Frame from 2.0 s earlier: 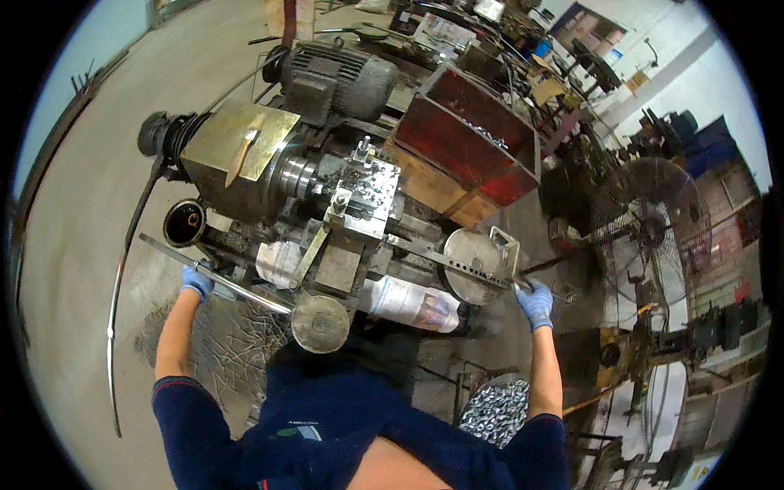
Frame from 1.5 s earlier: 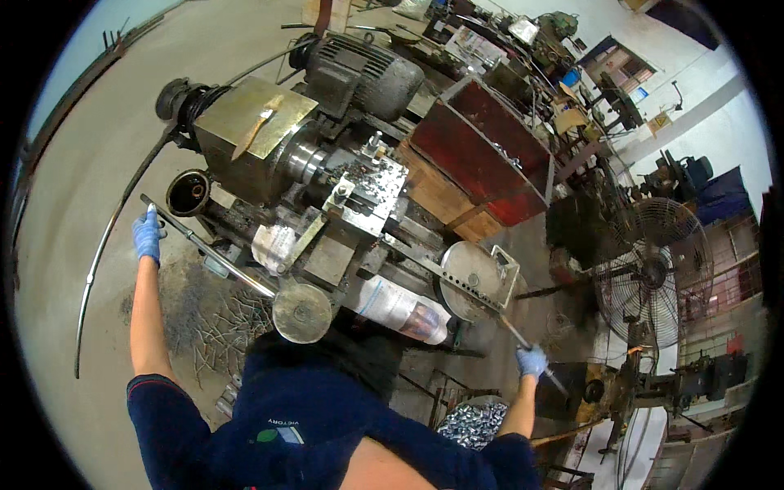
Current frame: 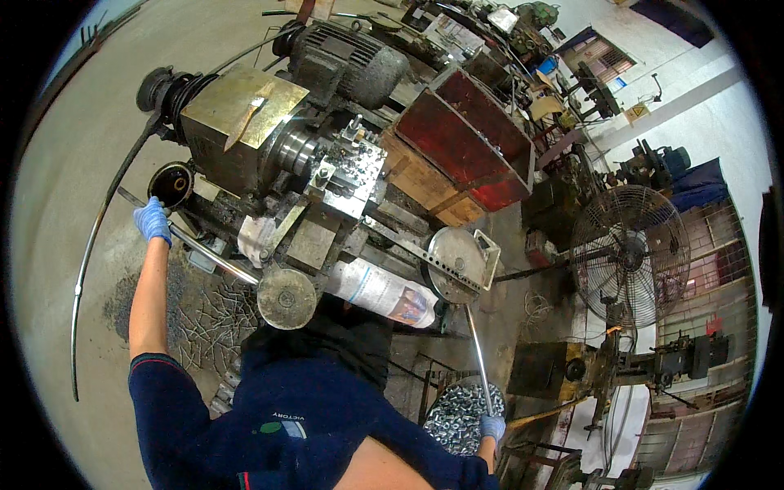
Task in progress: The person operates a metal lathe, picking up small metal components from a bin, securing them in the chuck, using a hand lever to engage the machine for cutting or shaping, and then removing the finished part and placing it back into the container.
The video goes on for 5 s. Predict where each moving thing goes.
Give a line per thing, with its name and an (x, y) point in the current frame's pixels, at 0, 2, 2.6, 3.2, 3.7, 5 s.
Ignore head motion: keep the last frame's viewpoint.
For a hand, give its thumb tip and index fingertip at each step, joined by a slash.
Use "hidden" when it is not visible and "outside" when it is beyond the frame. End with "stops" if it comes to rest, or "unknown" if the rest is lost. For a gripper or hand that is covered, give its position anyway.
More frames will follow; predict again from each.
straight steel carriage lever: (479, 358) (474, 363) (475, 365) (474, 368) (506, 292) (524, 296)
left hand: (155, 194)/(158, 203) (153, 194)/(154, 199) (152, 194)/(154, 200) (148, 196)/(150, 202) (155, 198)/(158, 207) (179, 254)/(175, 251)
right hand: (481, 415)/(493, 421) (476, 422)/(482, 428) (474, 423)/(479, 430) (464, 368)/(473, 372) (490, 288)/(513, 287) (312, 223)/(316, 227)

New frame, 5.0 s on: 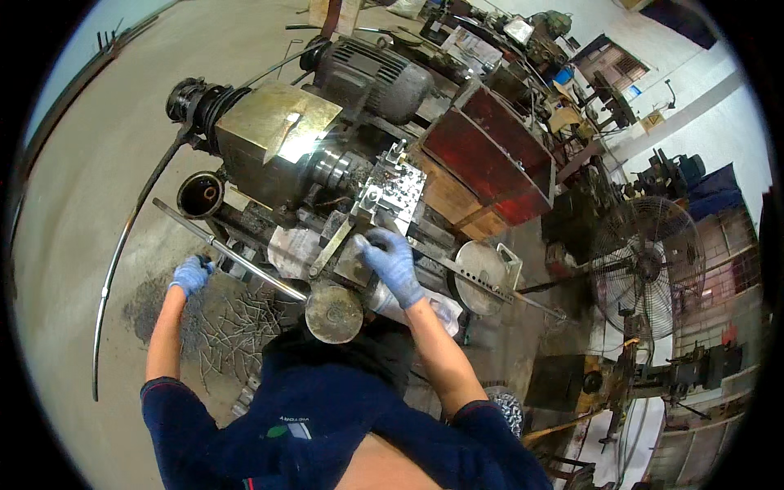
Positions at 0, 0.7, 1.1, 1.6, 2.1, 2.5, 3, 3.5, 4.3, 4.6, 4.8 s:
long chuck clamping lever: (119, 251) (129, 246) (156, 240) (152, 232) (163, 260) stops
small silver metal part: (355, 179) (351, 175) (348, 174) (499, 144) hidden hidden hidden hidden hidden hidden hidden
small silver metal part: hidden hidden hidden hidden hidden hidden hidden (503, 402) (501, 391) (438, 333) (411, 298)
left hand: (210, 264)/(205, 261) (131, 243)/(123, 255) (159, 263)/(148, 273) (200, 194)/(181, 171) (297, 171)/(297, 154) (333, 207)/(331, 199) (270, 148)/(265, 130) (273, 228)/(267, 232) (300, 225)/(293, 235) (417, 285)/(396, 298) (414, 280)/(406, 303)
right hand: (354, 240)/(358, 244) (328, 191)/(353, 183) (326, 189)/(351, 183) (486, 147)/(499, 144) (465, 277)/(477, 267) (478, 309)/(485, 302) (517, 348)/(518, 353) (494, 397)/(498, 405) (493, 385)/(495, 385) (427, 336)/(433, 315) (407, 328)/(409, 305)

